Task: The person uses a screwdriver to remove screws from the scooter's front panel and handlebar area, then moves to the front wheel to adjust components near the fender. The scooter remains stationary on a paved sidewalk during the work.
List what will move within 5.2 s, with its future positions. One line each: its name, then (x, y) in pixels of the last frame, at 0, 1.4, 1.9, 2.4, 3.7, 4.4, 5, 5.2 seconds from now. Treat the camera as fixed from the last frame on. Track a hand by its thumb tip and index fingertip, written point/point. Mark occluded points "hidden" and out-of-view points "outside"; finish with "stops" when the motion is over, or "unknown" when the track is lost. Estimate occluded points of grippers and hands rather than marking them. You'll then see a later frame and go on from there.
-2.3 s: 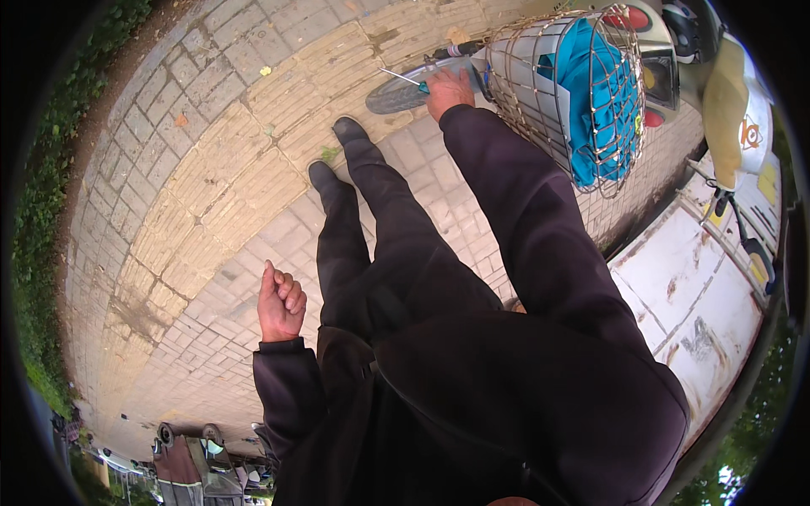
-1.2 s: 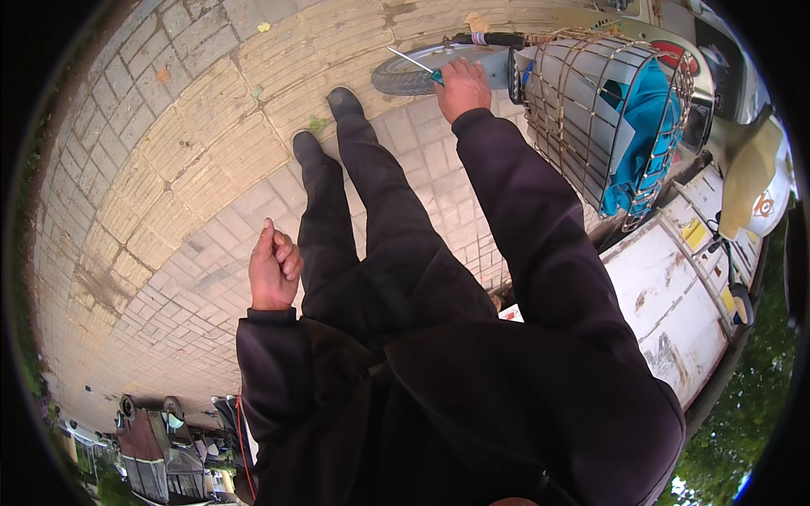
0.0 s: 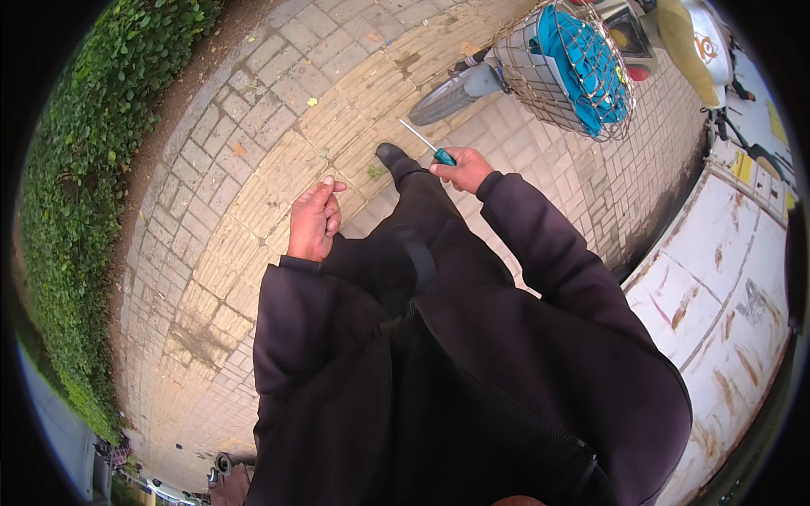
teal-handled screwdriver: (435, 151) (321, 163) (423, 63) (441, 66) (441, 77) (440, 76) (445, 50) (449, 46)
left hand: (326, 179)/(341, 190) (339, 141)/(344, 153) (439, 58)/(432, 62) (459, 61)/(450, 63) (457, 66)/(446, 72) (460, 67)/(449, 72) (471, 45)/(472, 40) (474, 36)/(475, 40)
right hand: (431, 169)/(435, 171) (433, 192)/(424, 193) (443, 123)/(438, 121) (401, 138)/(397, 137) (428, 126)/(453, 118) (436, 122)/(451, 117) (499, 89)/(502, 89) (503, 91)/(499, 89)

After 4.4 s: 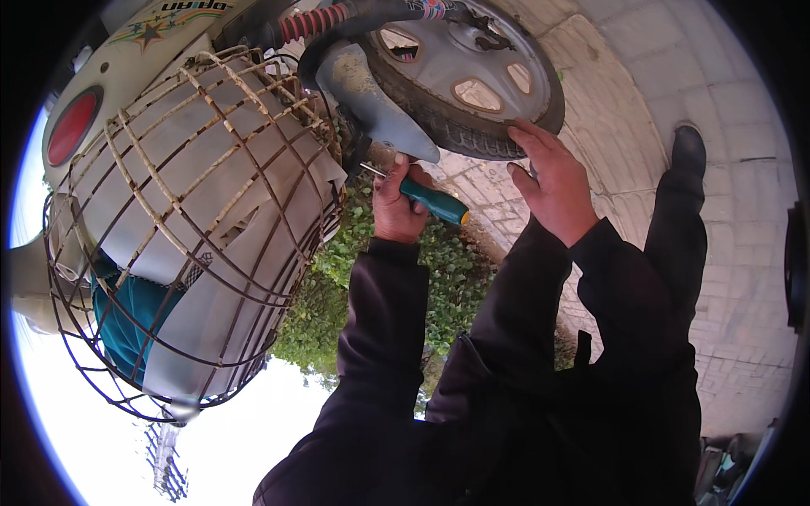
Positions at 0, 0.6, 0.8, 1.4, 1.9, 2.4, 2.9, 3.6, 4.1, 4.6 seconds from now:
teal-handled screwdriver: (420, 195) (380, 186) (372, 186) (379, 181) (359, 205) (352, 212) (362, 214) (364, 208) (373, 207) (373, 198)
left hand: (396, 154)/(418, 157) (348, 174)/(347, 142) (333, 175)/(341, 149) (334, 173)/(358, 182) (334, 182)/(355, 166) (320, 203)/(345, 179) (336, 194)/(353, 201) (337, 193)/(352, 170) (356, 181)/(364, 145) (356, 180)/(365, 144)
right hand: (519, 169)/(512, 128) (372, 155)/(376, 114) (366, 157)/(376, 132) (359, 136)/(369, 119) (358, 173)/(366, 133) (359, 186)/(372, 144) (396, 153)/(412, 116) (425, 142)/(431, 127) (387, 104)/(376, 94) (366, 92)/(364, 112)

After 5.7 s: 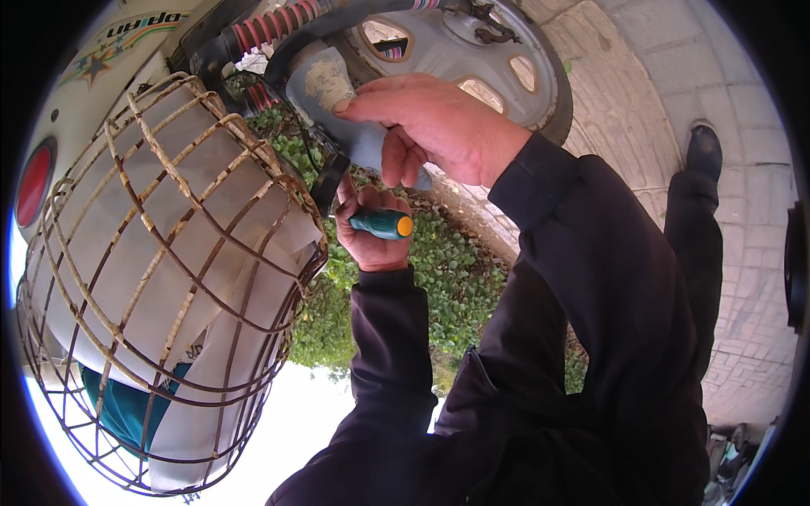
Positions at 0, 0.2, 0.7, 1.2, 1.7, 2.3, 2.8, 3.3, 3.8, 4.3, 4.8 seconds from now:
teal-handled screwdriver: (368, 221) (373, 222) (365, 225) (367, 227) (361, 220) (383, 214) (424, 202) (423, 203) (488, 267) (470, 288) (405, 272)
left hand: (345, 203)/(343, 171) (348, 203)/(341, 161) (341, 206)/(338, 170) (342, 210)/(333, 166) (328, 203)/(347, 229) (352, 195)/(358, 170) (396, 174)/(388, 155) (399, 180)/(395, 157) (447, 237)/(489, 243) (469, 284)/(488, 284) (403, 269)/(416, 272)
right hand: (345, 102)/(341, 123) (343, 102)/(342, 122) (353, 124)/(353, 109) (350, 128)/(343, 120) (358, 131)/(378, 133) (364, 127)/(381, 128) (368, 122)/(380, 117) (462, 124)/(468, 107) (507, 301)/(506, 278) (479, 319)/(480, 291) (404, 291)/(410, 277)

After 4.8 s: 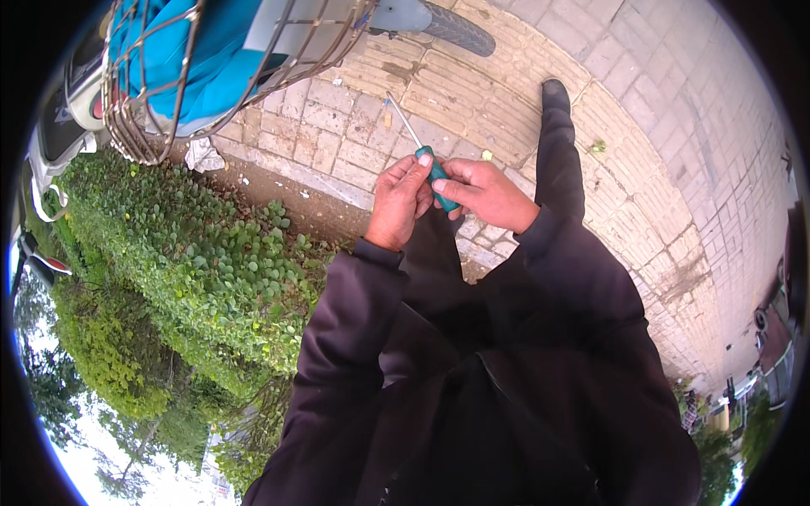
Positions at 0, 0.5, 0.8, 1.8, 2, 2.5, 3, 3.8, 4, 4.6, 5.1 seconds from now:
teal-handled screwdriver: (429, 166) (382, 184) (371, 133) (382, 112) (398, 117) (424, 91) (434, 91) (390, 33) (386, 31) (382, 36) (380, 39)
left hand: (426, 159)/(440, 167) (381, 177)/(387, 186) (371, 125)/(377, 136) (363, 118)/(387, 131) (361, 114)/(378, 121) (355, 15)/outside (358, 4)/outside (354, 1)/outside (353, 1)/outside (353, 3)/outside (352, 5)/outside
right hand: (437, 183)/(435, 186) (389, 197)/(398, 200) (389, 99)/(391, 100) (387, 87)/(392, 95) (388, 94)/(393, 97) (401, 65)/(400, 71) (412, 66)/(410, 72) (391, 10)/(389, 5) (383, 8)/(380, 5) stops

